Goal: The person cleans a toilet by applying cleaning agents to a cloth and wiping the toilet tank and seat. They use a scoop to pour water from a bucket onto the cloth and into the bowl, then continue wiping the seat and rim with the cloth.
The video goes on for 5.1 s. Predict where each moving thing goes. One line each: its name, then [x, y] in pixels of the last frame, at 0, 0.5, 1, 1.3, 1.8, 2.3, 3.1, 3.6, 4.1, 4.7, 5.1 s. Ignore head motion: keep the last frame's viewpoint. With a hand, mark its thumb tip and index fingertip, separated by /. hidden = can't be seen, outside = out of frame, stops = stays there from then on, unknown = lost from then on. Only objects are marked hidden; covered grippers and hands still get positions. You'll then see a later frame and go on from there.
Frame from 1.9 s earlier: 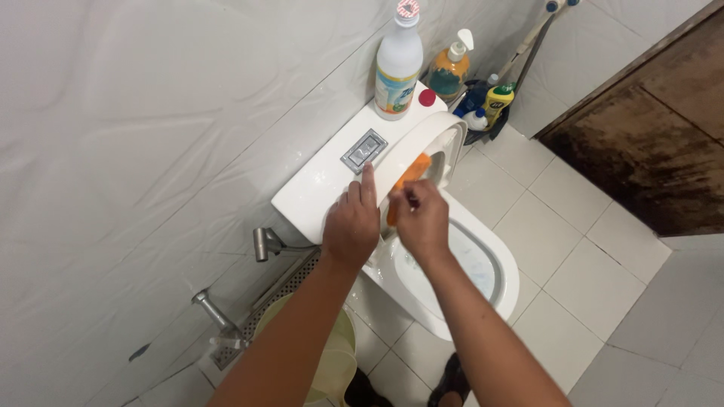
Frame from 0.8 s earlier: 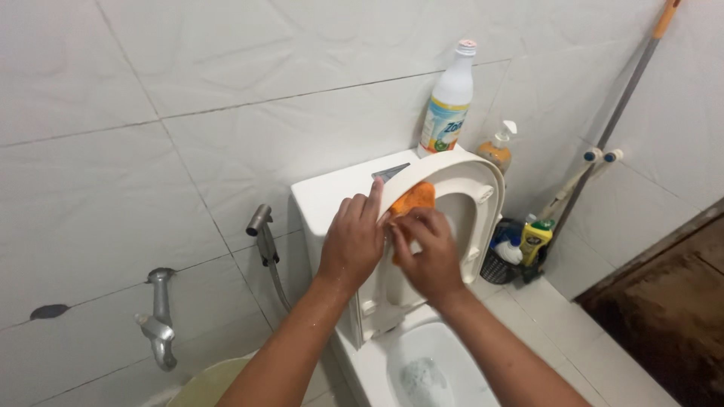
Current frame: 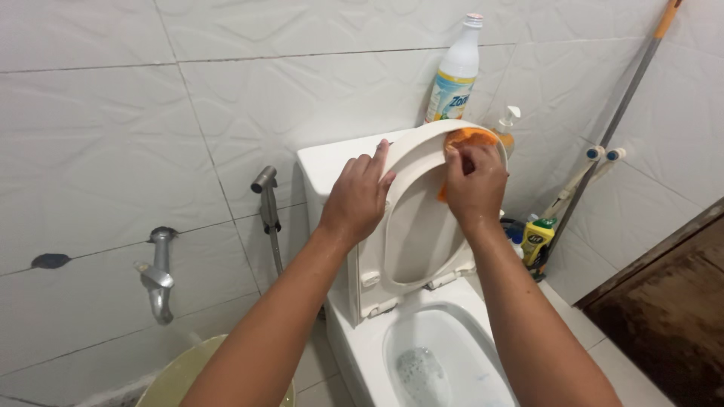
orange cleaning cloth: [467, 142] [467, 147] [423, 193] [434, 204] [471, 222] [478, 138] [496, 134] [494, 144] [502, 125] [468, 125] [464, 121]
white toilet seat: [421, 223] [421, 223] [421, 223] [430, 232] [432, 241] [428, 240] [431, 232] [431, 234] [442, 210] [442, 201] [445, 209]
left hand: [393, 176]/[383, 141] [396, 178]/[385, 143] [375, 192]/[376, 169] [377, 189]/[378, 175] [406, 220]/[402, 204] [396, 216]/[396, 206] [391, 217]/[392, 216] [405, 211]/[404, 209] [435, 165]/[431, 161] [437, 170]/[437, 169] [468, 156]/[451, 122]
right hand: [445, 152]/[445, 161] [453, 154]/[457, 162] [437, 179]/[430, 172] [453, 187]/[441, 172] [486, 210]/[487, 204] [457, 180]/[458, 153] [487, 145]/[488, 133] [489, 157]/[492, 143] [490, 140]/[489, 145] [466, 158]/[453, 142] [477, 152]/[461, 147]

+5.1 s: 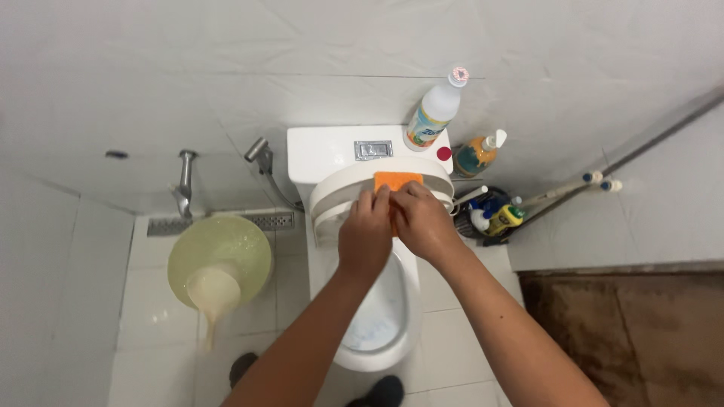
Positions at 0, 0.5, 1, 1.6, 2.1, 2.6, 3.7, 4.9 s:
orange cleaning cloth: [397, 184] [393, 195] [381, 173] [353, 175] [328, 184] [333, 183] [329, 182] [342, 174]
white toilet seat: [385, 217] [386, 212] [379, 202] [385, 193] [388, 190] [390, 188] [391, 189] [399, 185]
left hand: [386, 213]/[385, 186] [372, 214]/[373, 194] [384, 182]/[371, 180] [357, 177]/[362, 188] [322, 179]/[328, 187] [332, 181]/[338, 192] [329, 180]/[339, 188] [348, 171]/[354, 185]
right hand: [395, 210]/[388, 201] [420, 202]/[421, 193] [405, 184]/[412, 182] [401, 182]/[406, 175] [399, 184]/[402, 175] [395, 180]/[399, 171] stops

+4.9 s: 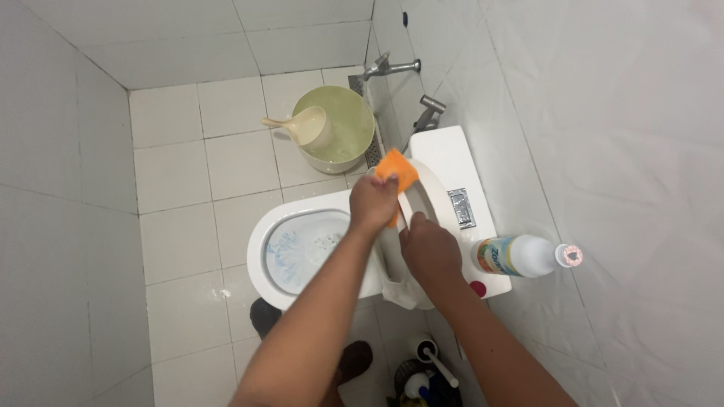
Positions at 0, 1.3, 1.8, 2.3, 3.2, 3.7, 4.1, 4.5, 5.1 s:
orange cleaning cloth: [396, 172] [371, 163] [368, 170] [366, 171] [393, 194] [395, 201] [398, 204] [385, 177] [402, 159]
left hand: [400, 176]/[389, 189] [376, 176]/[372, 186] [373, 171]/[371, 180] [367, 181]/[373, 173] [392, 211]/[394, 208] [396, 218]/[399, 214] [398, 221]/[400, 218] [385, 196]/[386, 196] [382, 169]/[389, 163]
right hand: [403, 230]/[415, 232] [407, 202]/[406, 173] [407, 202]/[405, 172] [406, 203]/[404, 172] [405, 202]/[410, 175] [404, 200]/[409, 174] [405, 201]/[409, 173] [407, 195]/[405, 172] [404, 198]/[404, 181]

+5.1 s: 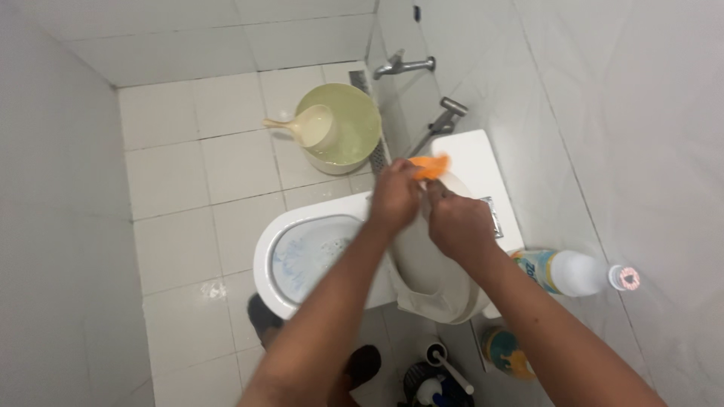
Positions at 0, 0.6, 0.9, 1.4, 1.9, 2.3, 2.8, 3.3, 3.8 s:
orange cleaning cloth: [429, 167] [410, 179] [405, 180] [429, 191] [420, 218] [426, 238] [436, 266] [455, 293] [453, 298]
white toilet seat: [423, 246] [408, 231] [395, 234] [403, 224] [410, 220] [403, 228] [409, 238] [426, 247] [425, 252]
left hand: [408, 178]/[414, 171] [396, 188]/[405, 179] [390, 194]/[399, 184] [416, 213]/[432, 211] [399, 201]/[421, 200] [390, 208]/[413, 205] [406, 227]/[424, 230] [430, 258]/[449, 262] [434, 258]/[450, 264]
right hand: [435, 208]/[433, 190] [425, 222]/[425, 194] [401, 237]/[424, 226] [411, 235]/[438, 218] [389, 236]/[421, 223] [403, 245]/[427, 229] [416, 280]/[441, 269] [428, 294]/[458, 297] [435, 302]/[452, 301]

